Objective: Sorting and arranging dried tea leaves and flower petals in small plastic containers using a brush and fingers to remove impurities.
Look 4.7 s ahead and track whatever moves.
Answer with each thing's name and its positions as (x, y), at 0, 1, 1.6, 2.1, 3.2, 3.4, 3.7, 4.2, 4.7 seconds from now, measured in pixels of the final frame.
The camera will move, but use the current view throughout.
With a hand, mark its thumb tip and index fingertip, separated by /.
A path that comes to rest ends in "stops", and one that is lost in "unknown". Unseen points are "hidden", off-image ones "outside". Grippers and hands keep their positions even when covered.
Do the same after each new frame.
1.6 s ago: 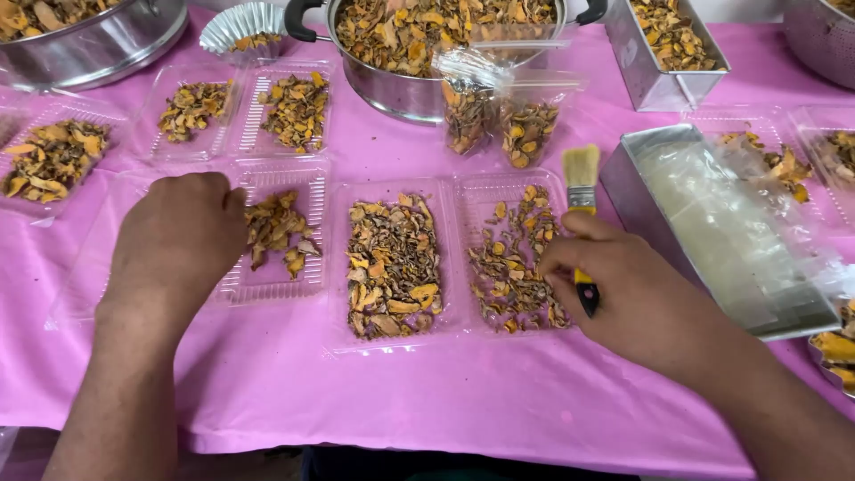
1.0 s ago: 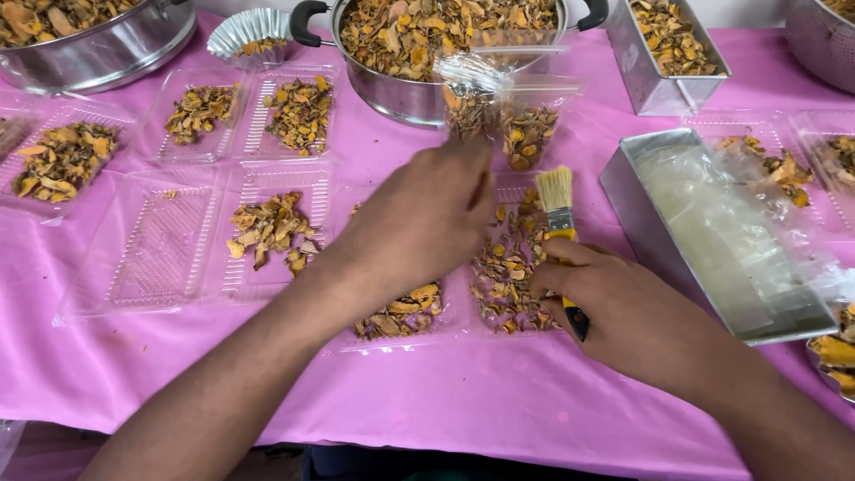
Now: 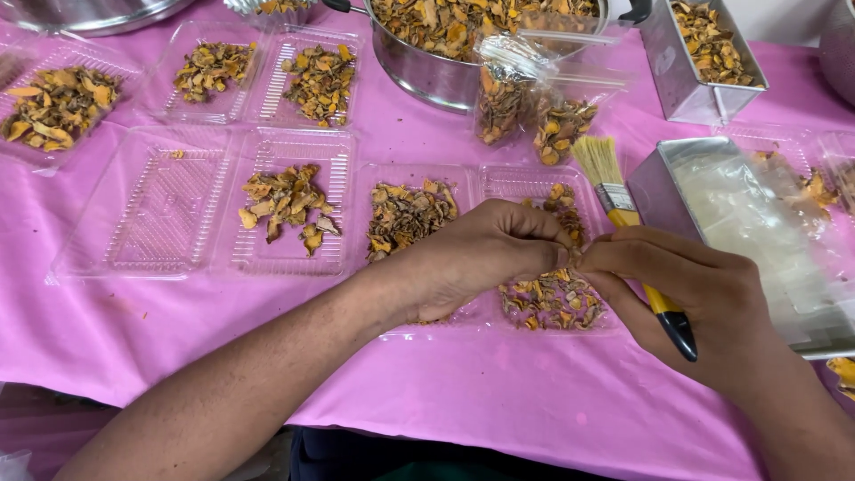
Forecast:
yellow-handled paintbrush: (632, 238) (654, 231) (677, 262) (646, 218) (606, 220) (601, 224) (602, 226) (731, 206) (676, 238)
small brown dried slice: (573, 259) (553, 226) (534, 203) (544, 209) (567, 224) (562, 227) (564, 227) (545, 206) (538, 191)
left hand: (558, 260)/(578, 271) (549, 237)/(542, 257) (531, 214)/(520, 227) (531, 222)/(533, 232) (552, 229)/(549, 253) (550, 231)/(546, 250) (555, 232)/(546, 250) (529, 215)/(522, 229) (524, 207)/(519, 219)
right hand: (588, 276)/(587, 269) (645, 265)/(618, 207) (719, 260)/(651, 229) (618, 236)/(600, 223) (579, 227)/(570, 239) (572, 233)/(569, 246) (573, 232)/(567, 247) (762, 211)/(733, 171) (689, 237)/(661, 222)

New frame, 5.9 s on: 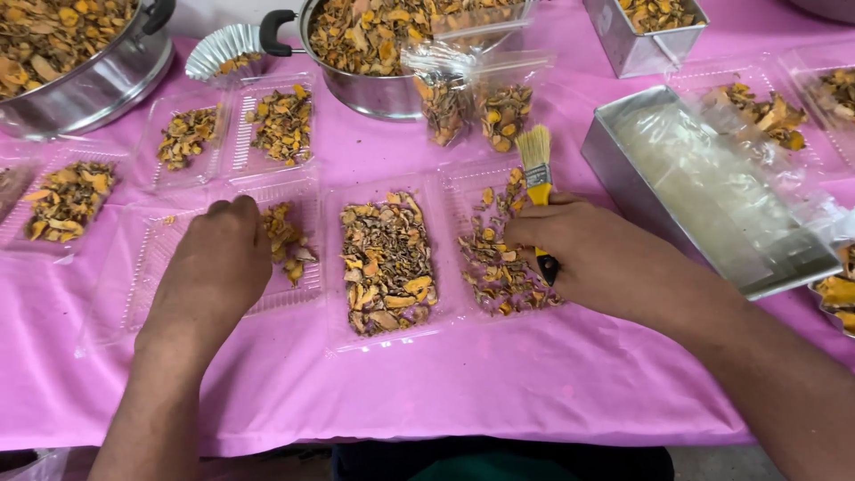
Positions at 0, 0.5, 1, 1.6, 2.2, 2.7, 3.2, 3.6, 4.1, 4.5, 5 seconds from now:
yellow-handled paintbrush: (541, 203) (548, 200) (561, 180) (550, 186) (573, 203) (566, 235) (520, 193) (527, 208) (590, 202) (563, 232) (569, 172)
small orange dried slice: hidden hidden (509, 210) (496, 219) (476, 198) (460, 195) (489, 230) (497, 221) (481, 201) (461, 186) (417, 175)
left hand: (248, 232)/(247, 244) (393, 236)/(393, 255) (505, 209)/(498, 230) (489, 228)/(498, 231) (472, 221)/(461, 223) (466, 205)/(448, 216) (480, 235)/(475, 240) (490, 231)/(486, 239) (477, 210)/(462, 223) (460, 204)/(479, 200) (409, 191)/(415, 196)
right hand: (565, 269)/(521, 264) (557, 257)/(519, 253) (520, 227)/(511, 223) (508, 230)/(505, 232) (612, 214)/(554, 172) (602, 233)/(547, 213) (497, 239)/(495, 213) (504, 227)/(500, 227) (595, 186)/(584, 163) (555, 225)/(539, 221) (545, 207)/(517, 196)

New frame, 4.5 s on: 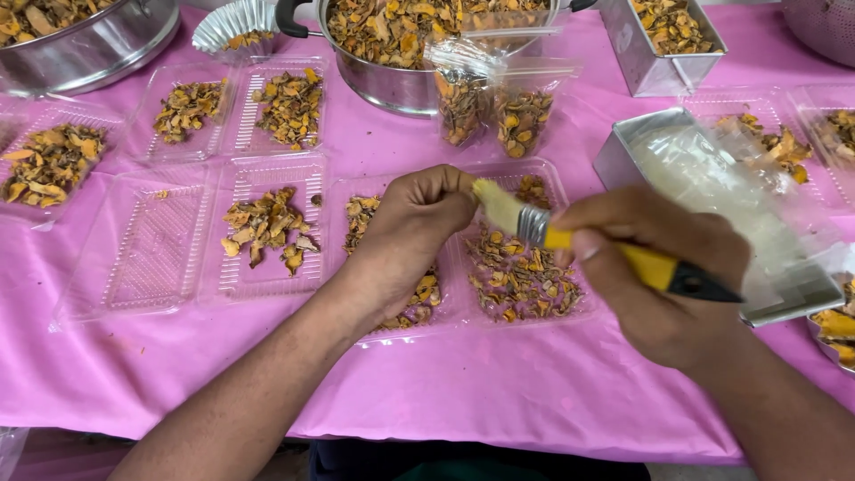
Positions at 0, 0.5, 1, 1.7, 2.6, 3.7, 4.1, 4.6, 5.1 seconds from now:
yellow-handled paintbrush: (588, 244) (590, 185) (568, 176) (571, 170) (563, 183) (602, 234) (618, 235) (605, 231) (563, 183)
small orange dried slice: (477, 188) (433, 173) hidden hidden hidden hidden hidden hidden hidden
bright orange dried slice: hidden hidden hidden (524, 184) (511, 218) (487, 187) (487, 182) (486, 178) (508, 205)
left hand: (474, 206)/(495, 204) (422, 189)/(429, 195) (261, 234)/(259, 263) (491, 187)/(491, 192) (502, 222)/(503, 232) (478, 194)/(482, 195) (478, 188)/(478, 195) (477, 187)/(473, 195) (489, 213)/(483, 222)
right hand: (580, 237)/(563, 231) (561, 217)/(535, 204) (542, 215)/(524, 195) (536, 200)/(534, 193) (522, 219)/(525, 211) (609, 239)/(576, 227) (615, 228)/(585, 224) (621, 230)/(585, 209) (531, 223)/(527, 206)

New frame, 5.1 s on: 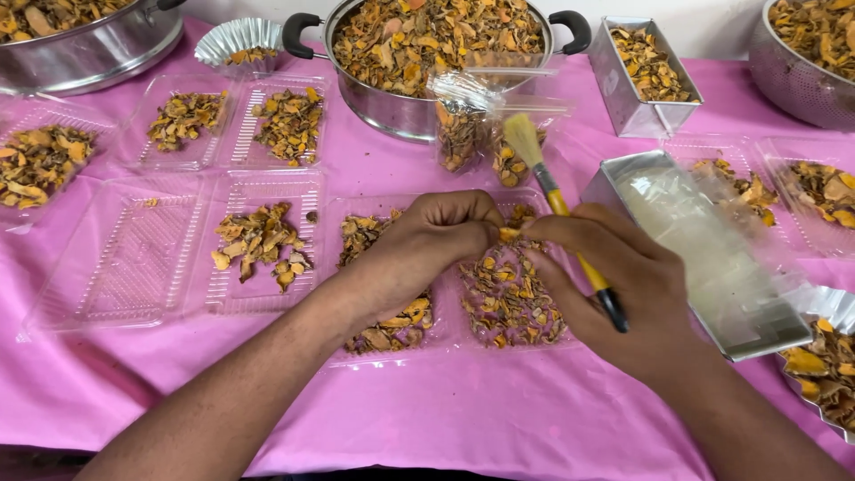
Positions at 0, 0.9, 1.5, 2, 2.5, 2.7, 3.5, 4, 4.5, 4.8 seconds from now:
yellow-handled paintbrush: (564, 216) (568, 249) (603, 251) (640, 231) (597, 276) (631, 209) (574, 194) (560, 193) (562, 224) (561, 227)
bright orange dried slice: (509, 234) (522, 261) (476, 206) (485, 204) (476, 191) (409, 170) hidden hidden hidden hidden
left hand: (490, 241)/(484, 249) (510, 262)/(507, 272) (466, 215)/(479, 208) (467, 213)/(478, 214) (467, 194)/(467, 205) (406, 192)/(415, 184) (415, 218)/(410, 175) (475, 214)/(482, 197) (494, 251)/(505, 253) (494, 250)/(505, 250)
right hand: (531, 253)/(528, 237) (528, 264)/(529, 270) (613, 262)/(584, 226) (656, 244)/(651, 209) (592, 280)/(566, 267) (615, 233)/(580, 230) (565, 262)/(520, 208) (511, 245)/(507, 235) (512, 245)/(516, 233) (520, 245)/(517, 236)

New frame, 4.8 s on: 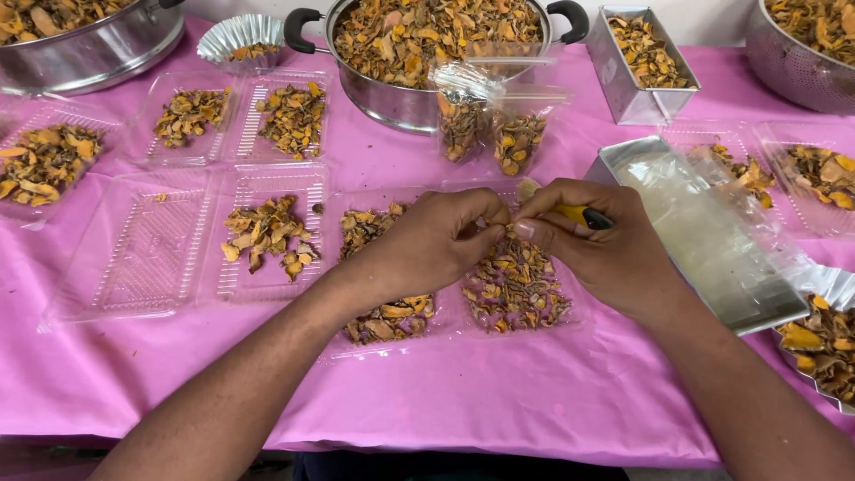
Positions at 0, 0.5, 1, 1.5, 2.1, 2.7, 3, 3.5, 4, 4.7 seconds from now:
yellow-handled paintbrush: (561, 207) (565, 205) (567, 210) (587, 195) (565, 229) (587, 223) (571, 239) (567, 234) (568, 234) (602, 186)
small orange dried flake: (512, 227) (511, 230) (514, 228) (487, 191) (476, 183) (479, 180) (473, 175) (476, 182) (474, 184) (471, 194)
left hand: (496, 232)/(506, 232) (506, 241)/(510, 240) (499, 235)/(507, 238) (474, 205)/(471, 214) (472, 194)/(466, 210) (469, 191)/(461, 207) (468, 186)/(454, 201) (471, 194)/(467, 207) (475, 195)/(467, 207) (465, 214)/(468, 218)
right hand: (521, 226)/(518, 217) (521, 228)/(514, 220) (523, 224)/(518, 217) (616, 191)/(577, 180) (608, 213)/(566, 214) (639, 214)/(590, 204) (609, 244)/(579, 222) (606, 232)/(564, 216) (612, 225)/(568, 221) (621, 183)/(585, 192)

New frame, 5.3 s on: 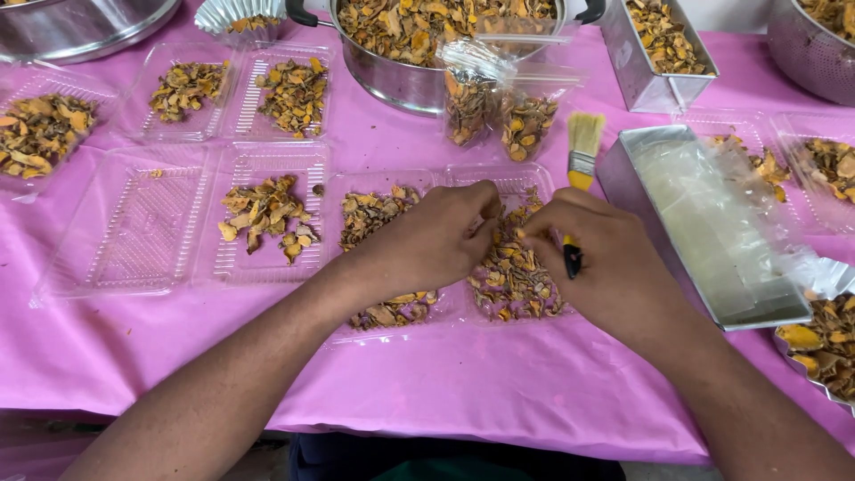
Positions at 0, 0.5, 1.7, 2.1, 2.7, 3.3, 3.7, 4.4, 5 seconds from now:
yellow-handled paintbrush: (578, 191) (578, 199) (616, 211) (637, 225) (606, 235) (642, 222) (619, 230) (625, 252) (586, 189)
elongated orange dried slice: hidden (519, 224) (505, 204) (498, 192) (492, 192) (494, 191) (491, 196) (496, 186) (519, 203)
left hand: (485, 228)/(486, 236) (506, 224)/(521, 222) (494, 217)/(496, 213) (485, 201)/(485, 199) (487, 194)/(482, 196) (484, 193)/(484, 194) (491, 180)/(485, 193) (488, 172)/(486, 189) (512, 190)/(520, 206)
right hand: (524, 239)/(530, 242) (534, 232)/(529, 224) (686, 239)/(646, 185) (699, 224)/(644, 208) (664, 231)/(611, 219) (724, 219)/(660, 211) (691, 208)/(620, 209) (679, 230)/(626, 230) (572, 204)/(546, 205)

